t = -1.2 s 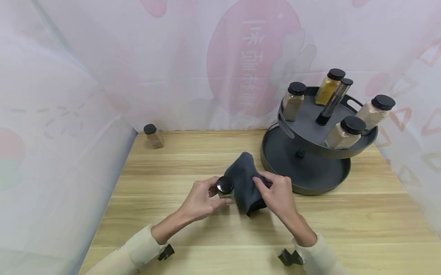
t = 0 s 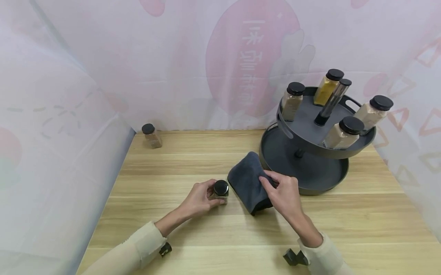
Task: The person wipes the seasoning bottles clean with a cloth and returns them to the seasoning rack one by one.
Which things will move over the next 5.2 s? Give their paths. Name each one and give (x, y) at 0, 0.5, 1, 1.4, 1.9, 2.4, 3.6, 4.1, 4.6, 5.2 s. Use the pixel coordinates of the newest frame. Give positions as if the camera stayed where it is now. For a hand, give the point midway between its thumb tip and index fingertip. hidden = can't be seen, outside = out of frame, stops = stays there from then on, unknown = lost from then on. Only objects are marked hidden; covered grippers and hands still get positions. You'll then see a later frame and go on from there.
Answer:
green herb jar with black lid: (220, 192) (219, 191) (221, 190) (225, 189) (226, 190) (228, 189) (227, 182) stops
dark gray cloth: (249, 182) (249, 182) (249, 182) (249, 184) (248, 185) (243, 183) (240, 189) (240, 188) (239, 178) (238, 177)
left hand: (219, 194) (217, 191) (218, 192) (224, 192) (227, 193) (225, 192) (225, 185) stops
right hand: (255, 174) (255, 174) (255, 175) (254, 177) (251, 178) (243, 178) (235, 181) (234, 181) stops

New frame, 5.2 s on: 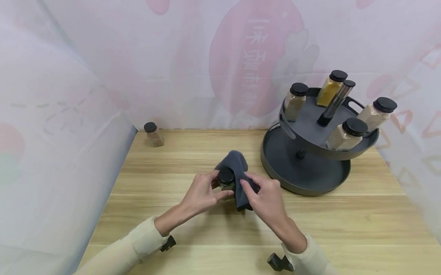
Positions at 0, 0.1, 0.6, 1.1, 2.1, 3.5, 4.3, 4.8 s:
green herb jar with black lid: (227, 180) (226, 179) (228, 182) (225, 183) (223, 191) (224, 192) (229, 190) (229, 183)
dark gray cloth: (240, 176) (241, 188) (239, 173) (240, 194) (254, 182) (251, 184) (248, 186) (243, 191)
left hand: (225, 185) (225, 183) (225, 185) (225, 184) (222, 196) (223, 196) (227, 193) (227, 188)
right hand: (235, 177) (235, 181) (237, 176) (237, 182) (258, 175) (255, 177) (248, 179) (237, 185)

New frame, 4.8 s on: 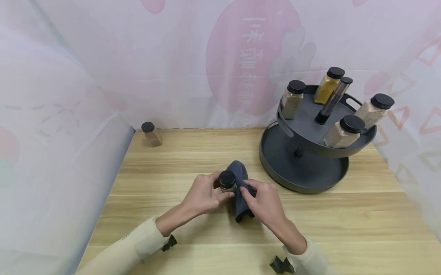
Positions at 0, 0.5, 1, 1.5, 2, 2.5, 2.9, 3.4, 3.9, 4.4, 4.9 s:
green herb jar with black lid: (227, 182) (229, 183) (226, 182) (226, 180) (227, 179) (226, 178) (227, 181) (227, 182) (223, 188) (221, 194) (220, 194)
dark gray cloth: (241, 189) (240, 177) (239, 172) (239, 180) (239, 192) (240, 184) (239, 170) (240, 193) (245, 184) stops
left hand: (226, 187) (225, 188) (224, 188) (224, 187) (226, 185) (225, 184) (226, 187) (227, 186) (221, 192) (218, 198) (218, 198)
right hand: (235, 184) (236, 178) (238, 174) (235, 177) (234, 182) (234, 180) (237, 174) (236, 184) (247, 178) (251, 177) (251, 178)

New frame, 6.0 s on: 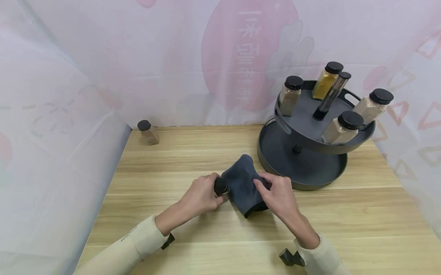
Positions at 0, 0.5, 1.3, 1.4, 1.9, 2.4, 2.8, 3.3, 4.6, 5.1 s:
green herb jar with black lid: (220, 188) (221, 188) (222, 170) (222, 168) (224, 165) (225, 172) (226, 173) (228, 173) (221, 172) (212, 182)
dark gray cloth: (244, 184) (244, 185) (249, 171) (249, 167) (256, 161) (256, 165) (246, 170) (246, 171) (243, 175) (234, 153)
left hand: (218, 190) (219, 190) (217, 171) (217, 168) (219, 166) (220, 173) (220, 174) (223, 174) (215, 172) (209, 184)
right hand: (249, 177) (248, 177) (250, 167) (251, 165) (258, 164) (259, 170) (255, 171) (256, 171) (242, 166) (235, 144)

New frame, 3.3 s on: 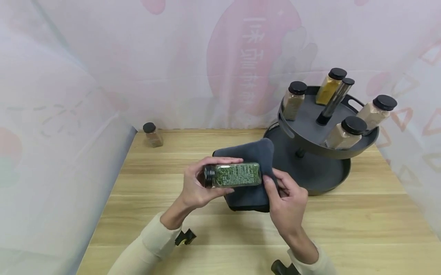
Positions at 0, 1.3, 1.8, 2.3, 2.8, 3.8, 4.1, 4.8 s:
green herb jar with black lid: (232, 175) (224, 174) (216, 184) (211, 198) (212, 208) (214, 218) stops
dark gray cloth: (249, 173) (253, 181) (238, 161) (226, 135) (222, 124) (216, 153) (217, 157) (223, 161)
left hand: (226, 176) (219, 174) (212, 186) (210, 202) (212, 211) (213, 221) stops
right hand: (259, 174) (246, 170) (239, 147) (227, 122) (221, 113) (207, 163) (207, 172) (238, 167)

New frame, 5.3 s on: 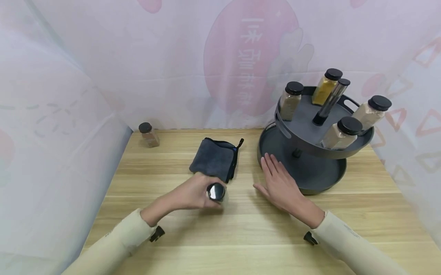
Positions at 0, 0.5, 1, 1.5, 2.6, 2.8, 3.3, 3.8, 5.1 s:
green herb jar with black lid: (216, 193) (237, 153) (253, 142) (267, 140) (270, 150) stops
left hand: (218, 199) (236, 156) (251, 147) (264, 144) (262, 153) (262, 153) (262, 153) (263, 151) (235, 125)
right hand: (252, 171) (256, 178) (263, 183) (268, 186) stops

